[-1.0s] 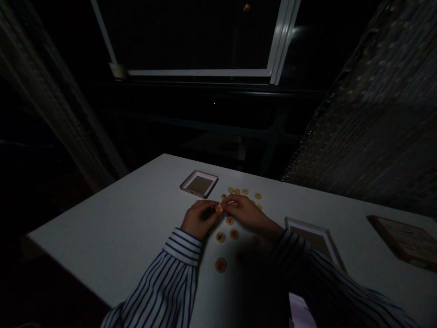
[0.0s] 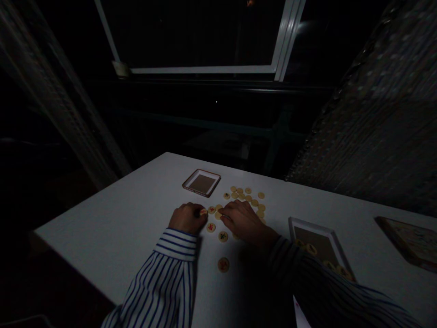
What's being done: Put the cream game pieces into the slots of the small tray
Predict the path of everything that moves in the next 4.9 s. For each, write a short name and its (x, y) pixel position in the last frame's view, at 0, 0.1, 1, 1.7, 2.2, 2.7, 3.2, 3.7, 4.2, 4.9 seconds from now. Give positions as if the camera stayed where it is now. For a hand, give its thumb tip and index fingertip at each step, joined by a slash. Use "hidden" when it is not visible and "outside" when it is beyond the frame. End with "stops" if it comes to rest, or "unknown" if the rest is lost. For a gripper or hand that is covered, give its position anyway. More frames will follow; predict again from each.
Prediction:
cream disc with red character: (218, 215) (218, 215) (219, 216) (217, 205) (219, 206) (219, 209) (216, 216) stops
left hand: (205, 213)/(205, 212) (205, 213)/(206, 213) (207, 214)/(205, 210) (213, 210)/(214, 201) (218, 213)/(218, 202) (219, 213)/(219, 206) (217, 218)/(216, 211) (218, 220)/(216, 214) (215, 214)/(214, 208) (206, 207)/(208, 200)
right hand: (222, 218)/(219, 214) (221, 218)/(219, 215) (220, 218)/(221, 218) (222, 205)/(217, 208) (222, 205)/(218, 208) (224, 206)/(217, 206) (227, 207)/(223, 205) (226, 207)/(223, 206) (224, 208)/(220, 203) (220, 209)/(219, 207)

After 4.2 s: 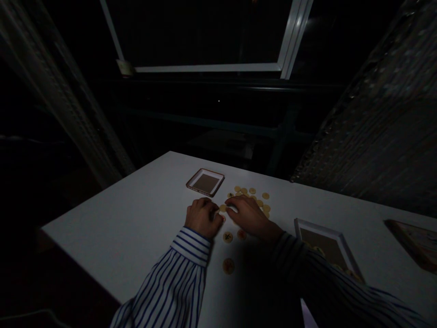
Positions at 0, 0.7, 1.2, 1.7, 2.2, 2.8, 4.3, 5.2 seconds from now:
cream disc with red character: (223, 208) (223, 208) (229, 195) (232, 196) (233, 198) (229, 208) hidden hidden
left hand: (220, 214)/(218, 208) (210, 208)/(213, 200) (218, 196)/(222, 189) (232, 201)/(231, 191) (234, 202)/(232, 195) (231, 208)/(231, 205) (244, 195)/(245, 193) (245, 203)/(245, 198)
right hand: (228, 209)/(225, 204) (224, 209)/(223, 207) (233, 199)/(229, 197) (236, 194)/(231, 196) (237, 195)/(232, 198) (246, 187)/(240, 187) (269, 212)/(263, 209) (267, 227)/(268, 221)

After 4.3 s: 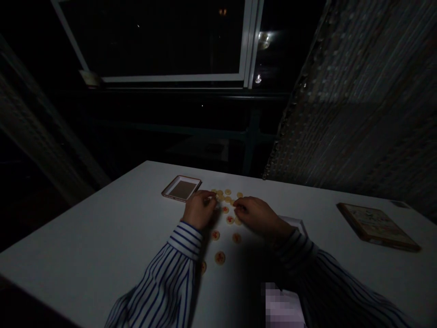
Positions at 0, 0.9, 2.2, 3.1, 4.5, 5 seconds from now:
cream disc with black character: hidden (239, 212) (236, 205) (233, 210) (236, 212) (255, 217)
left hand: (214, 197)/(216, 195) (217, 204)/(218, 199) (232, 214)/(233, 203) (235, 214)/(234, 204) (239, 218)/(238, 207) (257, 223)/(255, 211)
right hand: (238, 210)/(233, 208) (238, 224)/(240, 218) (239, 206)/(237, 207) (236, 206)/(234, 208) (292, 221)/(285, 220) (301, 221)/(292, 221)

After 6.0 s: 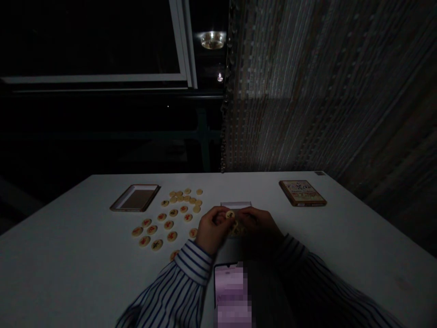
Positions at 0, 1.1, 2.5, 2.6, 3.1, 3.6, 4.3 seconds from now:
cream disc with black character: (230, 215) (233, 216) (243, 218) (242, 218) (241, 220) stops
left hand: (235, 218)/(230, 213) (230, 214)/(231, 215) (221, 218)/(223, 211) stops
right hand: (240, 216)/(237, 216) (235, 223)/(231, 213) (246, 222)/(241, 214) stops

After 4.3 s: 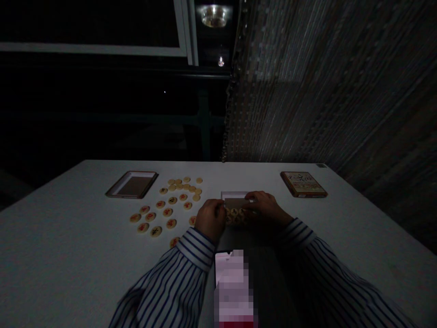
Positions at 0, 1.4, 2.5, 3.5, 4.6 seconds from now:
right hand: (246, 215)/(241, 208) (237, 213)/(233, 209) (238, 212)/(234, 207) (238, 212)/(233, 208) (246, 212)/(241, 208)

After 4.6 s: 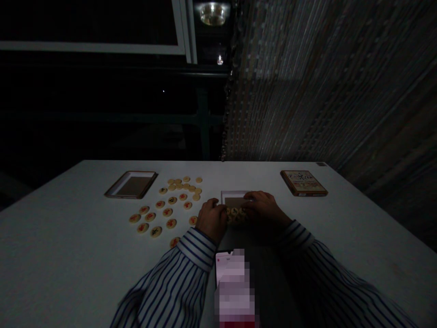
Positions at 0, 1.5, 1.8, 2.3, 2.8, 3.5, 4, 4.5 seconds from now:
left hand: (223, 212)/(227, 207) (221, 211)/(224, 204) (220, 210)/(224, 203) (219, 204)/(220, 201) (221, 206)/(222, 203) (156, 216)/(157, 210) (151, 232)/(151, 219) (158, 237)/(156, 226)
right hand: (246, 211)/(241, 207) (254, 200)/(251, 197) (256, 198)/(254, 195) (259, 195)/(256, 197) (259, 194)/(256, 195) (240, 190)/(235, 190) (191, 207)/(187, 207) (177, 219)/(174, 221)

